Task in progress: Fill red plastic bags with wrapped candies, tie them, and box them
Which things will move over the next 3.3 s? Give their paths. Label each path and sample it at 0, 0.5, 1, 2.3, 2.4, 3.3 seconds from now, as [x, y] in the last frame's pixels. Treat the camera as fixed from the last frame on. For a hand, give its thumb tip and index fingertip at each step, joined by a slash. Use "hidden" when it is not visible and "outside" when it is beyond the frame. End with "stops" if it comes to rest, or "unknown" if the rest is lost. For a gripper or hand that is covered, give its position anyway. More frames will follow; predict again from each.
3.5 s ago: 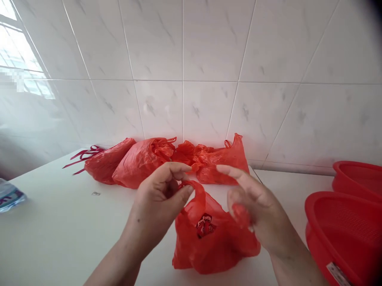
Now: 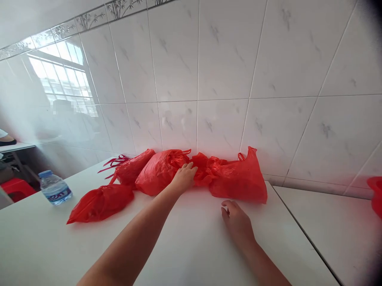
empty red plastic bag: [204, 168] [222, 163] [250, 219] hidden hidden [229, 235]
left hand: [196, 179]/[199, 172] [204, 156]/[204, 160] [209, 233]/[211, 244] unknown
right hand: [225, 209]/[221, 207] [224, 208]/[219, 207] [231, 222]/[219, 233] unknown

